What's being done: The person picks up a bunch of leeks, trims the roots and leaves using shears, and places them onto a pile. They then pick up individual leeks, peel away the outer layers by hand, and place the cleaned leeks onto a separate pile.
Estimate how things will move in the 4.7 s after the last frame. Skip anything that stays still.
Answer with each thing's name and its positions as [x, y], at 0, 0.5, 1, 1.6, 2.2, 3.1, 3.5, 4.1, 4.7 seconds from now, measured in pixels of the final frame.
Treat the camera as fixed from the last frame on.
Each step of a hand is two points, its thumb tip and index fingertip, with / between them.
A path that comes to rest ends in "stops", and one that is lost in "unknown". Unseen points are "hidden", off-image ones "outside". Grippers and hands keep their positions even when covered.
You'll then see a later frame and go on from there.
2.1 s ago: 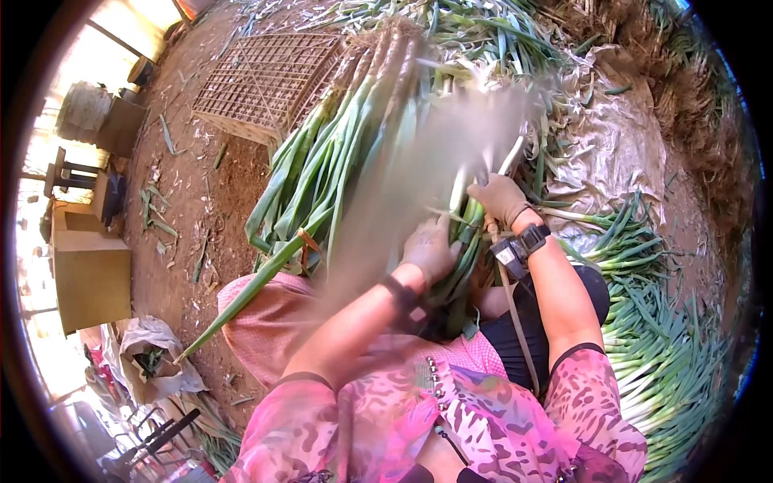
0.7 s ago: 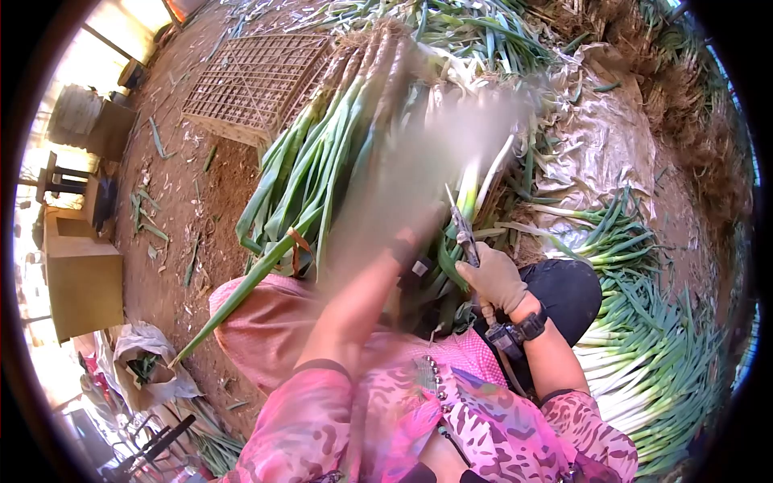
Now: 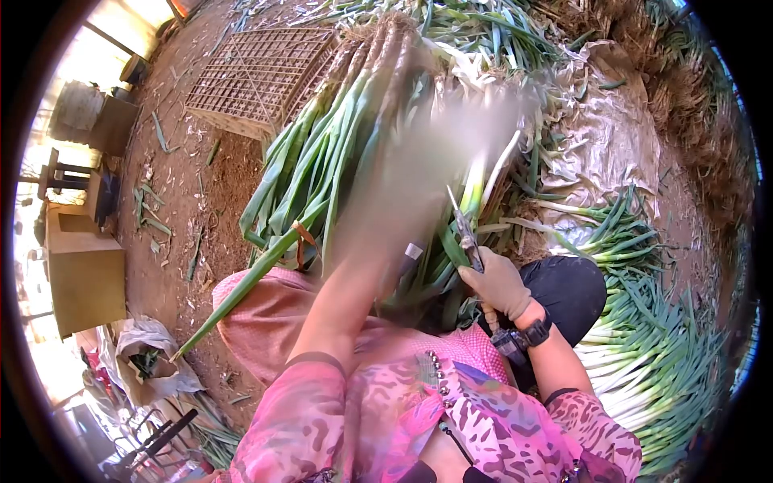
metal trimming tool with hose: [466, 235] [461, 218] [467, 199] [473, 179] [450, 208] [444, 205] [442, 209] [437, 215] hidden
bunch of white-stemmed leeks: [469, 193] [469, 193] [441, 197] [449, 194] [462, 183] [462, 183] [462, 183] [462, 183] [423, 192]
left hand: [446, 194]/[433, 184] [420, 195]/[429, 191] [420, 208]/[425, 203] [449, 227]/[446, 216] [393, 175]/[379, 158] [397, 180]/[400, 191] [392, 183]/[398, 192] [395, 208]/[404, 205] [402, 221]/[396, 222]
right hand: [463, 268]/[475, 262] [457, 247]/[473, 240] [448, 170]/[460, 183] [461, 193]/[478, 191] [447, 236]/[463, 232] [435, 231]/[451, 229] [432, 178]/[445, 178] [436, 238]/[448, 237] [425, 150]/[435, 157]

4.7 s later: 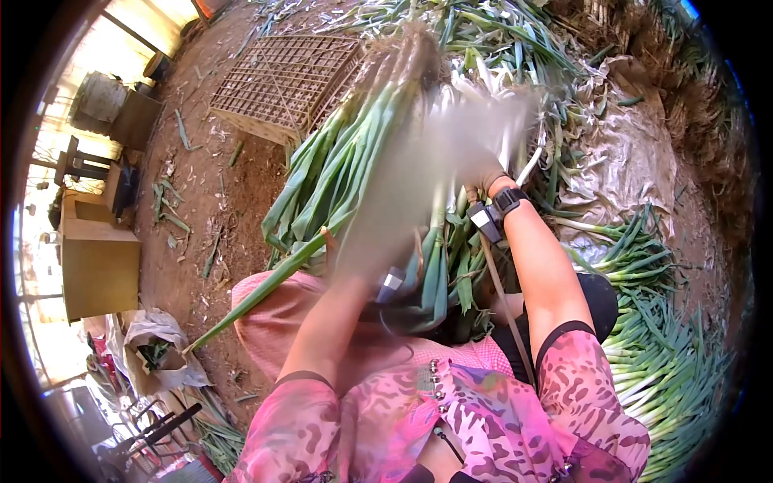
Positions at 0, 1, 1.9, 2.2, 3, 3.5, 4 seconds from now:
bunch of white-stemmed leeks: [444, 205] [427, 217] [309, 146] [416, 161] [476, 161] [409, 183] [379, 185]
left hand: [422, 233]/[417, 234] [415, 228]/[413, 227] [338, 138]/[338, 125] [436, 176]/[435, 167] [456, 187]/[468, 167] [441, 168]/[437, 152] [401, 165]/[403, 154]
right hand: [448, 164]/[457, 171] [428, 171]/[439, 176] [544, 213]/[562, 216] [491, 186]/[503, 190] [504, 154]/[491, 149] [392, 220]/[399, 183] [425, 200]/[426, 202]

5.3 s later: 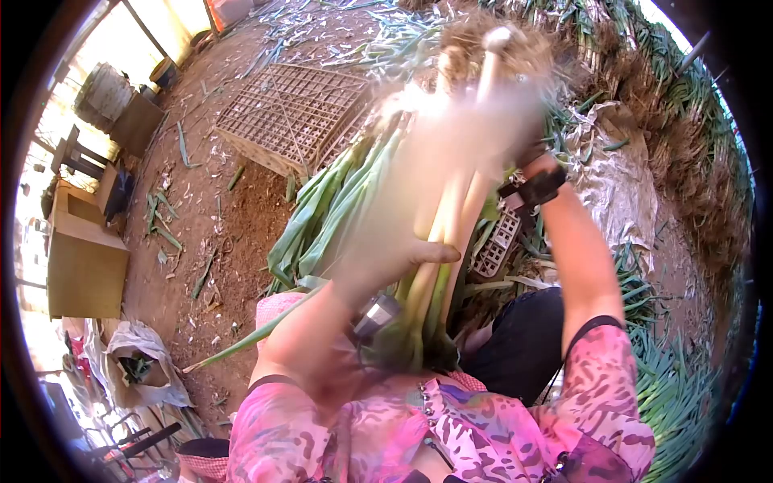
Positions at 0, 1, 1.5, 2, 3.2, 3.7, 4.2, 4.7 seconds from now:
bunch of white-stemmed leeks: [444, 223] [474, 236] [487, 239] [483, 246] [396, 192] [433, 198] [553, 172] [599, 199]
handful of loose outer leek leaves: hidden [531, 105] [560, 141] [616, 106] hidden hidden hidden hidden
left hand: [443, 238]/[442, 216] [482, 260]/[464, 252] [483, 278]/[463, 254] [476, 286]/[463, 263] [386, 228]/[406, 201] [464, 232]/[470, 189] unknown
right hand: [475, 99]/[476, 89] [494, 167]/[495, 150] [471, 166]/[481, 149] [655, 40]/[643, 42] [456, 7]/[465, 8] [431, 137]/[423, 105] unknown

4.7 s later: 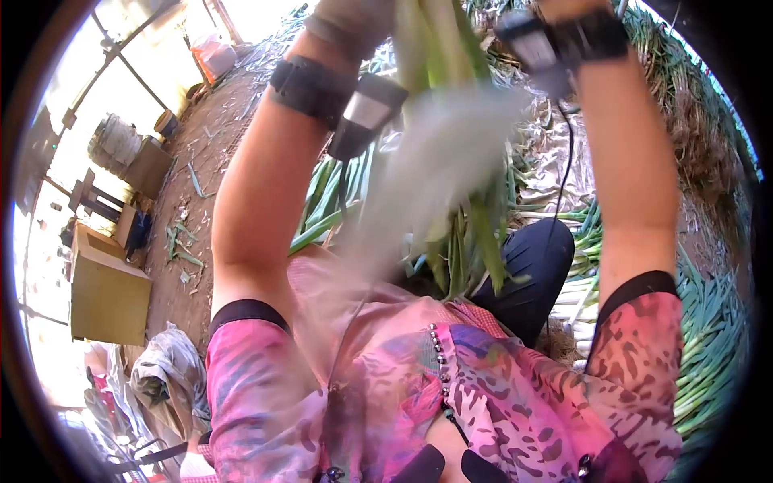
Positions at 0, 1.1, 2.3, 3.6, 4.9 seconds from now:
bunch of white-stemmed leeks: [444, 72] [349, 76] hidden [659, 428] hidden
left hand: outside outside [717, 129]/[720, 112] [421, 229]/[411, 226] [413, 190]/[408, 189]
right hand: outside [483, 239]/[481, 223] unknown

